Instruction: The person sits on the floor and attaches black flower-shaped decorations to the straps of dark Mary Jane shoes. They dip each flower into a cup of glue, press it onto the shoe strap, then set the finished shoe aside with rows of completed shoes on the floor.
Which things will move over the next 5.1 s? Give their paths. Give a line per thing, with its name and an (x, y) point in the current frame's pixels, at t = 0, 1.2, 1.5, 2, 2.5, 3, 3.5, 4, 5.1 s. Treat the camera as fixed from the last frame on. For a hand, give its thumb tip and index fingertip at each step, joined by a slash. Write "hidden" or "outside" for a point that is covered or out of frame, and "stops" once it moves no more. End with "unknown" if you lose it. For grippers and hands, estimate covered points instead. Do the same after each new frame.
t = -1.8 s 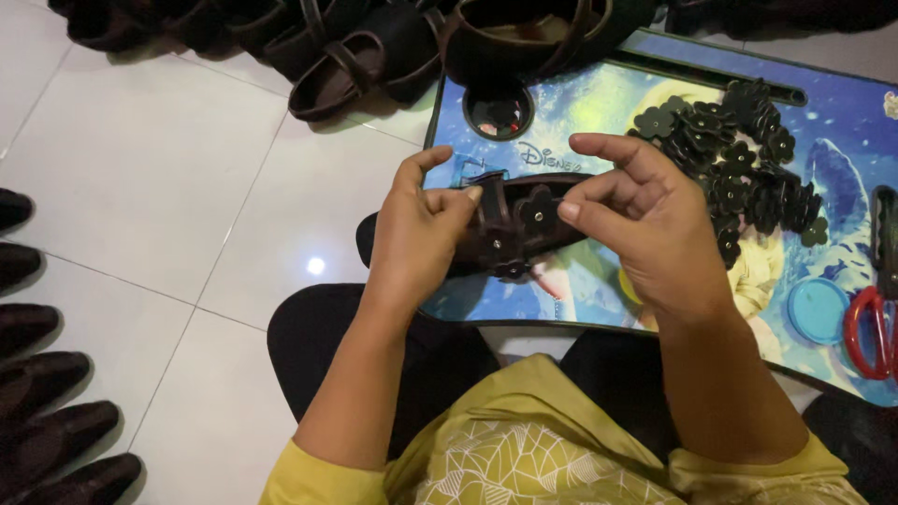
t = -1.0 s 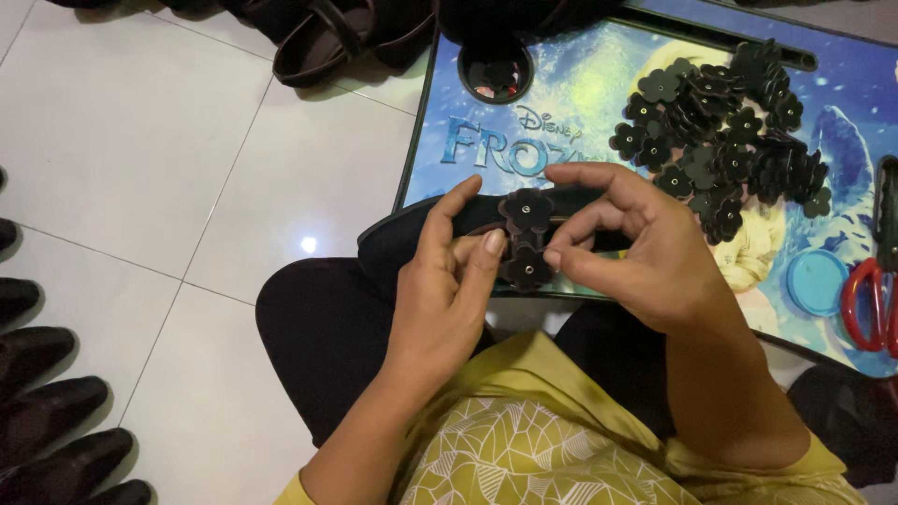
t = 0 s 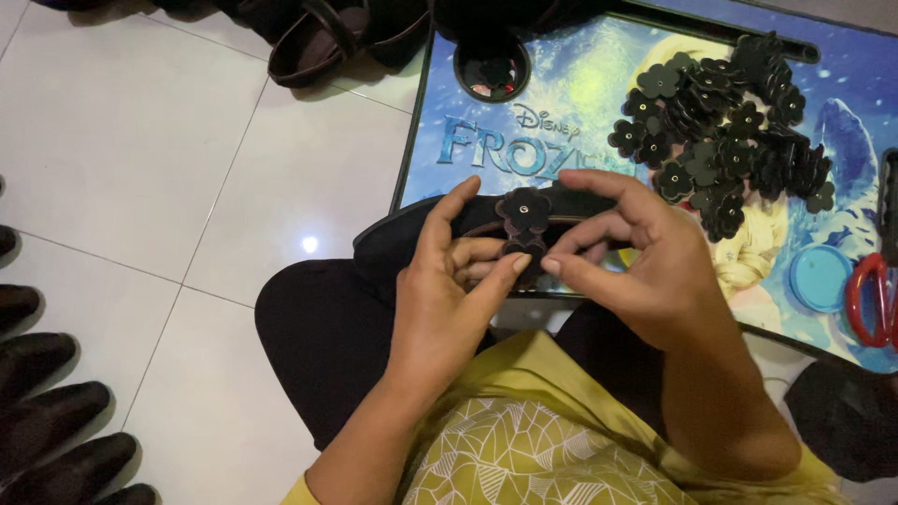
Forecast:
dark Mary Jane shoe: (487, 231) (490, 194) (484, 192) (482, 193) (481, 192) (480, 192) (484, 193) (484, 191) (468, 198)
black flower decoration: (526, 264) (493, 207) (490, 206) (495, 217) (498, 212) (496, 208) (498, 210) (495, 205) (495, 164)
left hand: (521, 261)/(471, 182) (486, 158)/(455, 120) (461, 167)/(442, 130) (443, 158)/(442, 125) (483, 206)/(445, 126) (489, 209)/(450, 125) (490, 207)/(454, 130) (486, 204)/(452, 131) (451, 164)/(428, 88)
right hand: (556, 265)/(565, 180) (525, 229)/(564, 137) (515, 218)/(558, 127) (518, 229)/(557, 148) (516, 208)/(546, 136) (514, 202)/(547, 142) (523, 206)/(554, 134) (497, 174)/(474, 105) (514, 230)/(640, 112)

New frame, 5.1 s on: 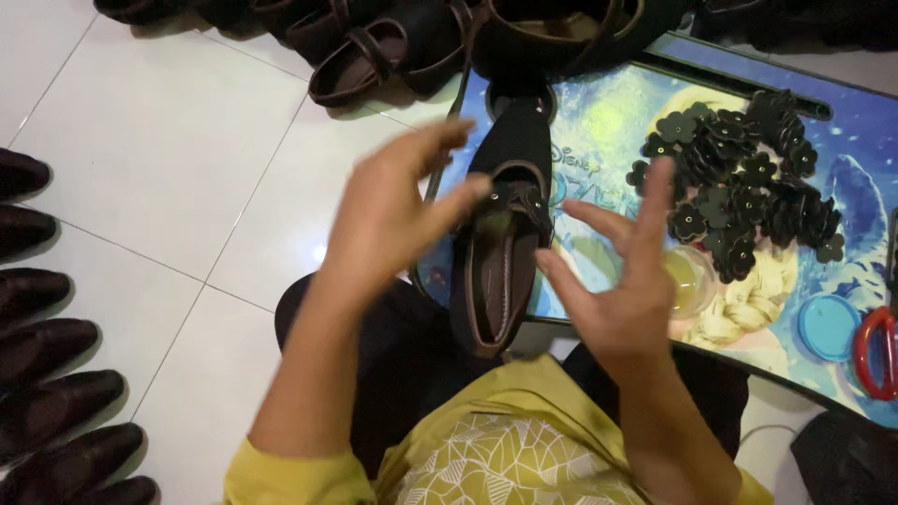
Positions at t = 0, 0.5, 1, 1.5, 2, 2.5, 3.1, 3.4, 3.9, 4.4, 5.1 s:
dark Mary Jane shoe: (502, 224) (524, 208) (527, 219) (526, 218) (520, 221) (520, 213) (497, 234) (483, 246) (480, 243) (448, 204) (449, 201)
black flower decoration: (522, 196) (522, 196) (522, 196) (540, 197) (537, 195) hidden hidden hidden (472, 237) (453, 212) (462, 223)
left hand: (490, 194)/(475, 126) (507, 196)/(510, 183) (502, 210)/(484, 176) (494, 223)/(476, 207) (492, 221)/(457, 183) (511, 198)/(505, 203) (465, 246)/(476, 221) (470, 253)/(473, 242) (452, 209)/(454, 261) (413, 208)/(454, 203) (457, 217)/(463, 218)
right hand: (541, 256)/(664, 163) (543, 207)/(600, 153) (543, 233)/(679, 149) (560, 226)/(666, 160) (538, 231)/(664, 156) (539, 205)/(601, 147) (545, 254)/(558, 246) (515, 244)/(526, 224) (521, 330)/(606, 251) (549, 261)/(617, 193) (480, 235)/(542, 146)

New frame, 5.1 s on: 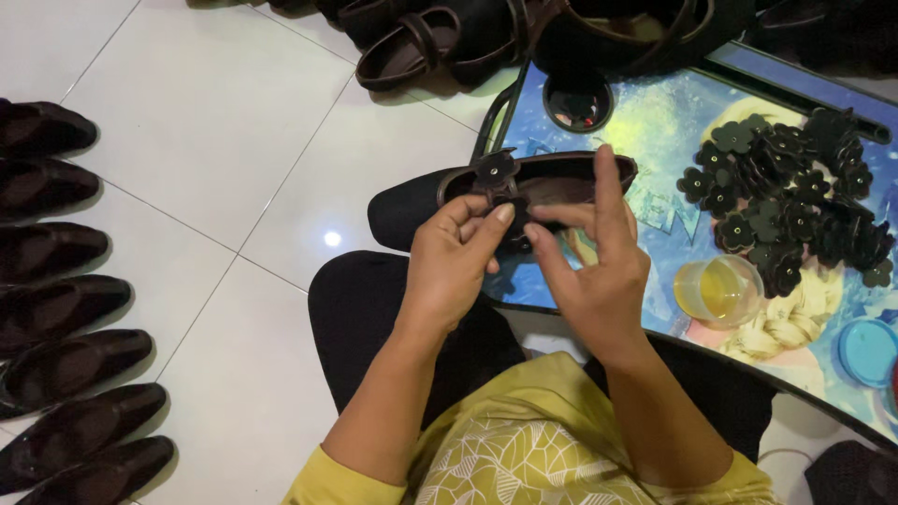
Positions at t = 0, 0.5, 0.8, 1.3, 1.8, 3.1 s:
dark Mary Jane shoe: (502, 194) (500, 194) (501, 193) (501, 193) (505, 194) (331, 178)
left hand: (507, 210)/(511, 212) (510, 218)/(511, 212) (512, 218)/(510, 212) (510, 214)/(508, 218) (519, 214)/(514, 219) (284, 177)/(329, 189)
right hand: (531, 230)/(610, 145) (526, 211)/(605, 128) (527, 210)/(607, 130) (523, 207)/(602, 128) (582, 223)/(673, 156) (544, 233)/(576, 174)

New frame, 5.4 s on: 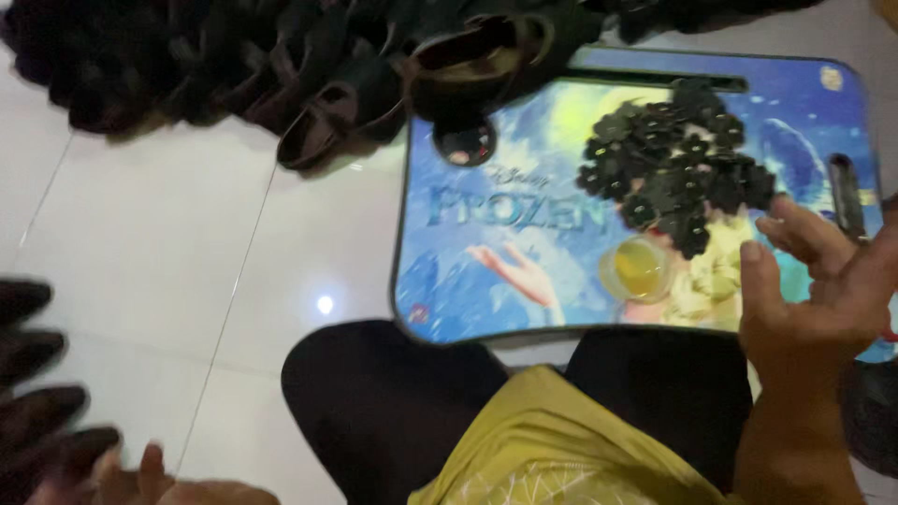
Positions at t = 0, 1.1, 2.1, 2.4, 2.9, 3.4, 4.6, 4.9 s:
dark Mary Jane shoe: (498, 63) (506, 198) stops
black flower decoration: hidden (712, 234) (567, 284) (567, 280) (580, 264) (616, 283) (580, 282) (585, 289)
left hand: (134, 402)/(80, 389) (500, 247)/(493, 206) (564, 283)/(562, 269) (565, 279)/(563, 257) (574, 276)/(566, 239) (602, 296)/(554, 225) (561, 286)/(535, 233) (567, 293)/(545, 243)
right hand: (754, 260)/(879, 216) (694, 235)/(783, 167) (622, 307)/(649, 257) (635, 310)/(660, 264) (670, 316)/(679, 300) (667, 310)/(655, 287) (653, 306)/(658, 281) (638, 302)/(657, 287)

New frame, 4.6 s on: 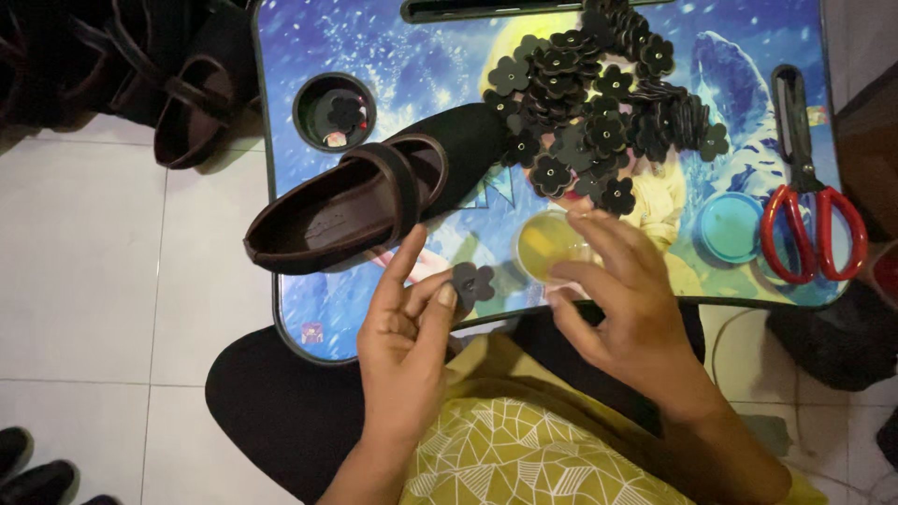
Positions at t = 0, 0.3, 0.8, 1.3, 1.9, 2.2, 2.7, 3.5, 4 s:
dark Mary Jane shoe: (379, 191) (379, 191) (379, 191) (379, 191) (379, 191) (379, 191) (364, 237) (354, 242) (358, 244)
black flower decoration: (471, 285) (480, 290) (499, 299) (495, 301) (496, 315) (492, 326) (430, 296) (364, 315) (359, 314)
left hand: (449, 294)/(416, 232) (458, 299)/(432, 241) (472, 308)/(442, 243) (462, 309)/(425, 245) (463, 315)/(429, 250) (446, 298)/(418, 240) (378, 270)/(356, 266) (292, 312)/(330, 285) (364, 329)/(341, 311)
right hand: (556, 299)/(557, 272) (544, 293)/(558, 276) (544, 331)/(535, 298) (542, 332)/(504, 306) (549, 319)/(545, 311) (518, 317)/(533, 298) (463, 297)/(472, 215) (394, 313)/(394, 236) (393, 311)/(389, 243)

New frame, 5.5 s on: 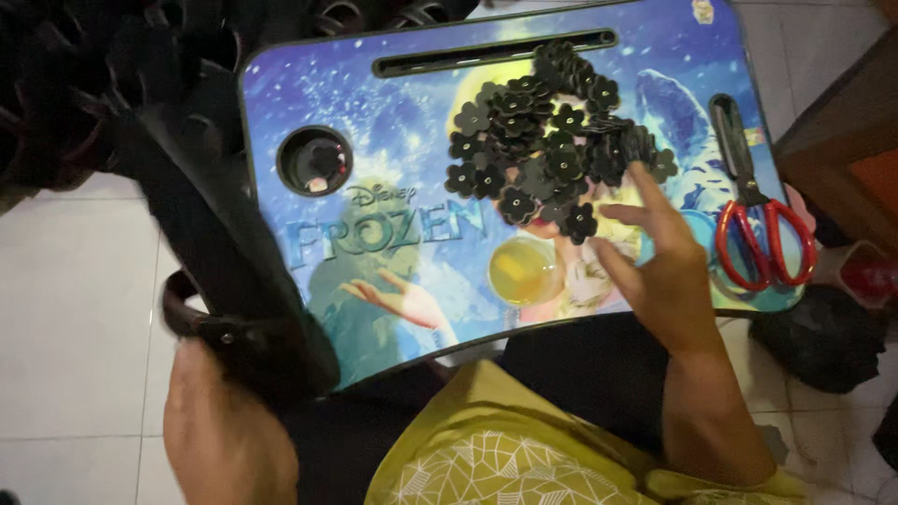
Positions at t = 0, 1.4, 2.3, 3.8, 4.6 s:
dark Mary Jane shoe: (232, 260) (305, 243) stops
black flower decoration: hidden (477, 335) (491, 326) (474, 347) (390, 319)
left hand: (198, 339)/(236, 304) (466, 343)/(464, 321) (472, 336)/(464, 292) (450, 350)/(433, 295) (314, 290)/(271, 265)
right hand: (599, 244)/(644, 168) (503, 317)/(515, 272) (539, 358)/(521, 338) (527, 353)/(504, 340) (417, 323)/(412, 245)

